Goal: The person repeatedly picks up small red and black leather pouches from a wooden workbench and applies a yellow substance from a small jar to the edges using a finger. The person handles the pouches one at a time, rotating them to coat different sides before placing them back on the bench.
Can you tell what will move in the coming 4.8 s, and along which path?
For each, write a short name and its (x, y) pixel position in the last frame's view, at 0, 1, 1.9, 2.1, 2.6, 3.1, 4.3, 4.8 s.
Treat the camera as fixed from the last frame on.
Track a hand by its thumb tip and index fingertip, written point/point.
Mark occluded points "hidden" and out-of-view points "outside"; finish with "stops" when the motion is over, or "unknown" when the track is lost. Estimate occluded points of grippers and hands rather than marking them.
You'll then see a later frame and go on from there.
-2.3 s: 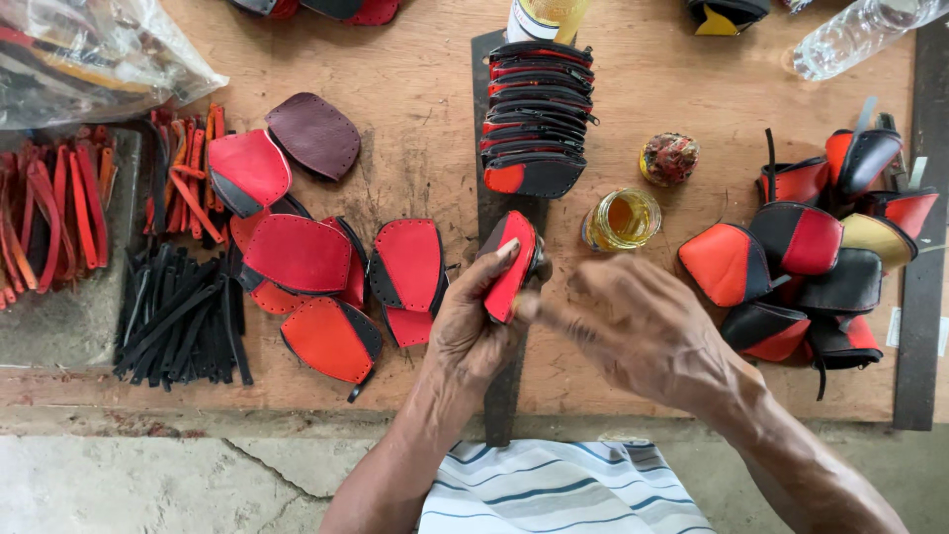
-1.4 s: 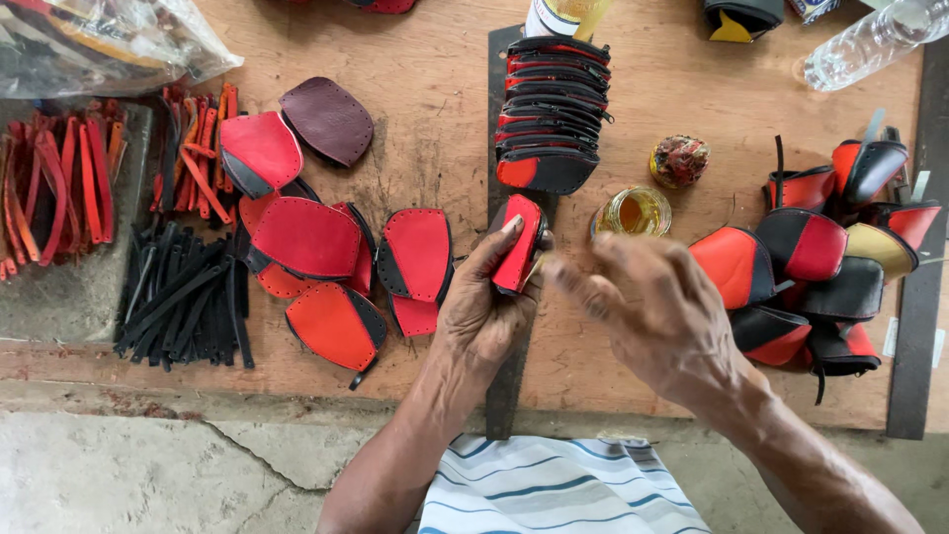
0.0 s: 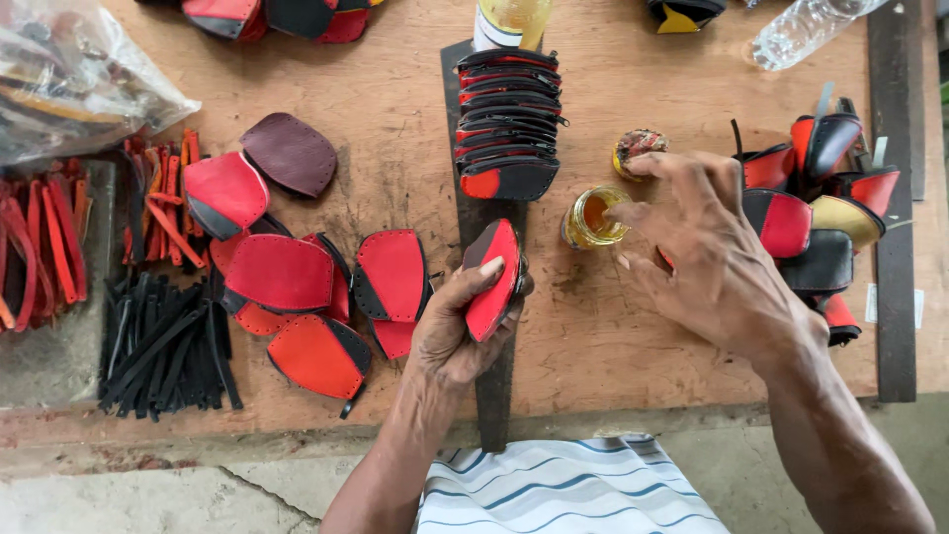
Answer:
red and black leather pouch: (494, 279) (492, 293) (478, 320) (478, 324) (481, 326) (479, 317) (479, 285) (472, 273)
left hand: (490, 265)/(508, 256) (492, 285)/(510, 263) (497, 325)/(507, 306) (498, 334)/(512, 309) (500, 334)/(515, 312) (494, 320)/(512, 295) (487, 283)/(492, 245) (477, 268)/(476, 224)
right hand: (625, 265)/(613, 212) (547, 414)/(509, 314) (574, 334)/(553, 267) (559, 338)/(537, 275) (570, 348)/(549, 297) (582, 370)/(563, 340) (569, 340)/(544, 259) (556, 347)/(523, 266)

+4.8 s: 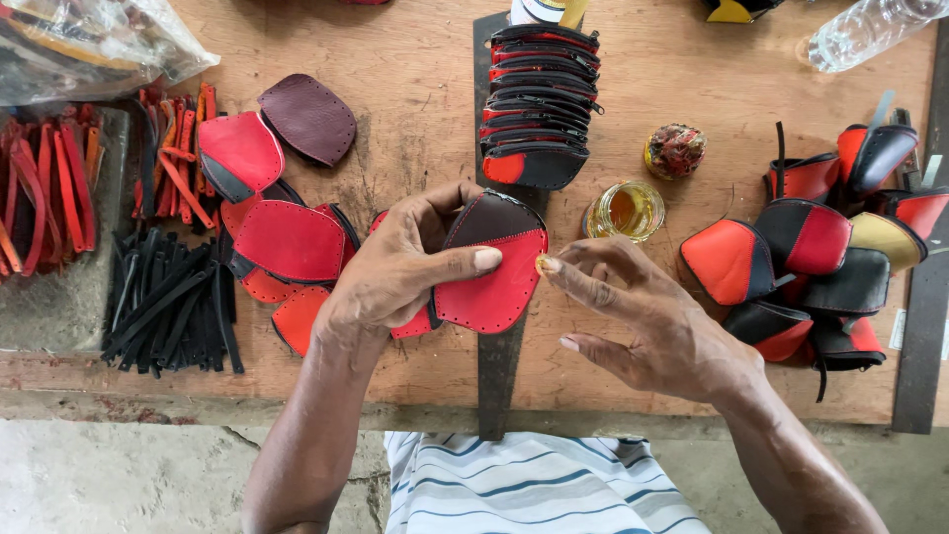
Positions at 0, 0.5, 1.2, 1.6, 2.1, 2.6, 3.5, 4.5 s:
red and black leather pouch: (489, 263) (484, 251) (481, 221) (478, 213) (473, 200) (521, 216) (511, 279) (507, 285)
left hand: (496, 259)/(499, 210) (490, 245)/(486, 200) (477, 215)/(466, 166) (476, 207)/(466, 163) (468, 205)/(437, 154) (495, 253)/(489, 179) (518, 282)/(525, 242) (511, 290)/(525, 250)
right hand: (568, 347)/(544, 261) (562, 366)/(539, 309) (556, 334)/(537, 257) (550, 317)/(528, 263) (606, 291)/(612, 226) (637, 267)/(624, 211) (611, 349)/(613, 255) (622, 378)/(607, 307)

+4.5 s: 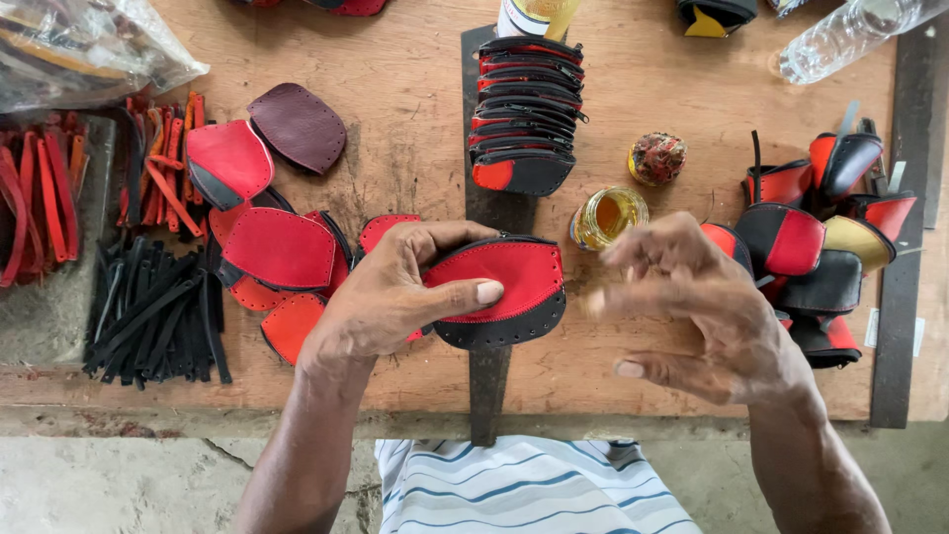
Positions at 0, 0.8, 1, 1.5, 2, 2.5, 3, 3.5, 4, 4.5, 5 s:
red and black leather pouch: (497, 289) (492, 277) (486, 270) (489, 266) (481, 253) (481, 253) (467, 237) (457, 218) (450, 206) stops
left hand: (501, 293)/(512, 255) (489, 279)/(493, 232) (485, 273)/(486, 224) (488, 272)/(483, 219) (477, 257)/(472, 204) (482, 254)/(482, 202) (467, 236)/(471, 185) (459, 220)/(454, 184) (455, 209)/(446, 177) (458, 211)/(440, 166) (456, 206)/(442, 174)
right hand: (610, 376)/(592, 306) (577, 350)/(558, 265) (579, 351)/(557, 272) (571, 341)/(555, 248) (565, 336)/(535, 262) (563, 330)/(550, 230) (562, 333)/(527, 263) (556, 320)/(517, 261) (548, 303)/(510, 254) (559, 285)/(521, 234) (561, 296)/(512, 254)

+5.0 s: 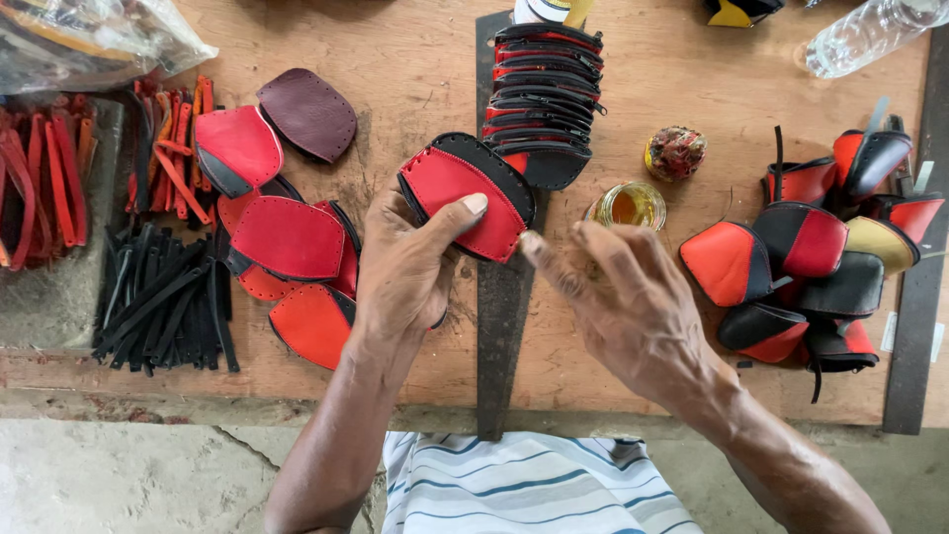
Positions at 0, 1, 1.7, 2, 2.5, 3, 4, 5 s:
red and black leather pouch: (467, 197) (475, 204) (552, 190) (560, 176) (559, 175) (562, 173) (557, 178) (543, 179)
red and black leather pouch: hidden hidden (403, 248) (403, 248) (403, 248) (403, 248) (403, 248) (467, 269)
left hand: (474, 201)/(460, 167) (476, 205)/(468, 167) (556, 204)/(559, 173) (565, 188)/(569, 165) (562, 188)/(571, 160) (547, 182)/(580, 152) (556, 189)/(551, 144) (487, 280)/(470, 262)
right hand: (576, 296)/(529, 253) (548, 329)/(515, 297) (671, 292)/(688, 247) (674, 288)/(690, 241) (672, 291)/(688, 244) (669, 296)/(686, 252) (658, 299)/(673, 253) (650, 292)/(655, 237)

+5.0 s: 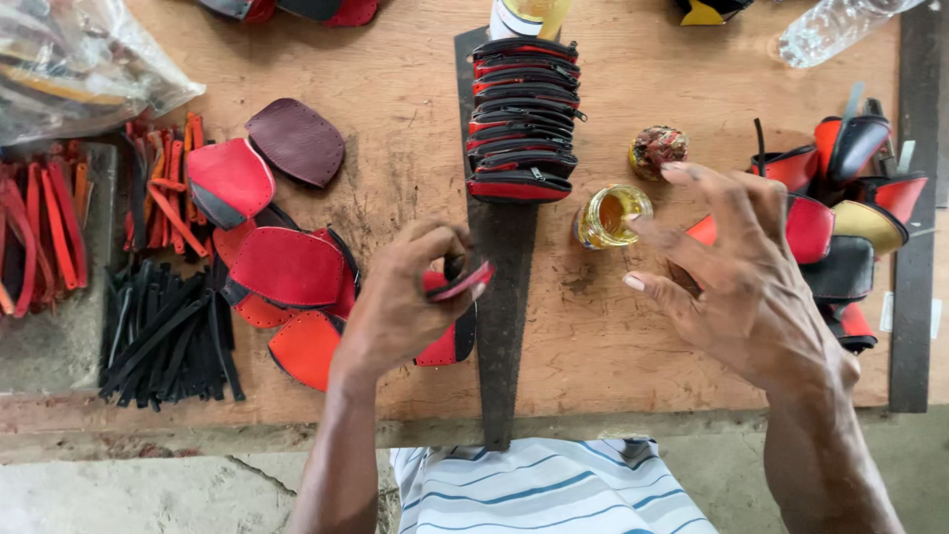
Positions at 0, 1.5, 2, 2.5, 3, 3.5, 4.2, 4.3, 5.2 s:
red and black leather pouch: (458, 280) (519, 307) (518, 313) (519, 315) (511, 295) (506, 325) (495, 314) (496, 312) (503, 325)
left hand: (476, 290)/(457, 273) (527, 312)/(538, 268) (527, 321)/(543, 285) (517, 318)/(535, 271) (530, 319)/(522, 260) (512, 346)/(535, 249) (496, 325)/(515, 232) (497, 324)/(517, 233) (516, 331)/(549, 195)
right hand: (637, 292)/(636, 237) (615, 378)/(619, 260) (588, 402)/(573, 281) (587, 403)/(571, 288) (556, 336)/(592, 242) (567, 382)/(540, 270) (551, 351)/(532, 328) (563, 336)/(531, 331) (549, 344)/(514, 292)

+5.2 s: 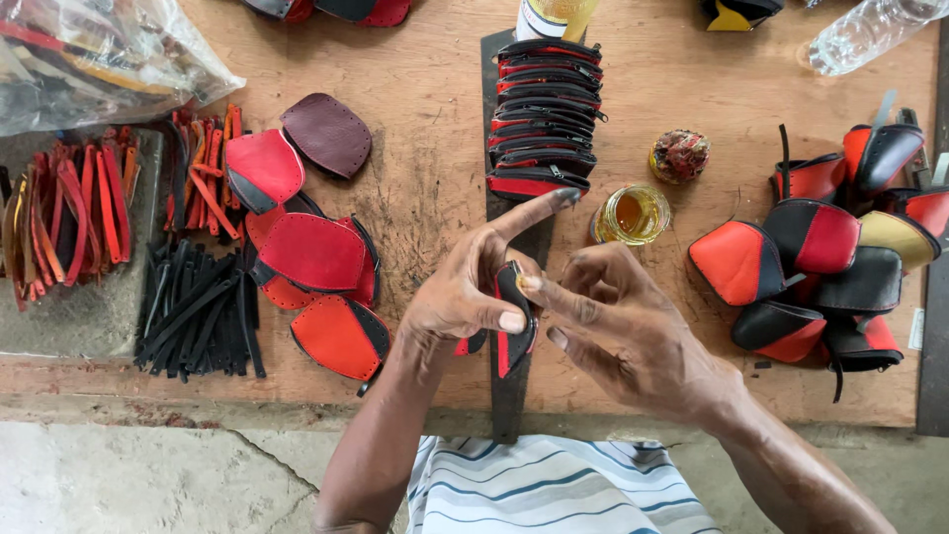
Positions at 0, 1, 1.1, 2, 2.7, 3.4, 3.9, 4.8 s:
red and black leather pouch: (513, 319) (558, 323) (555, 318) (548, 305) (546, 290) (535, 274) (533, 295) (534, 326)
left hand: (525, 321)/(563, 192) (549, 309)/(543, 293) (543, 304)/(546, 285) (546, 293)/(548, 274) (547, 285)/(552, 245) (535, 283)/(514, 205) (533, 299)/(553, 227) (536, 339)/(573, 239)
right hand: (558, 339)/(525, 284) (640, 273)/(634, 223) (663, 266)/(651, 217) (612, 377)/(585, 256) (594, 355)/(569, 292) (590, 353)/(577, 280) (606, 329)/(564, 286) (575, 363)/(560, 267)

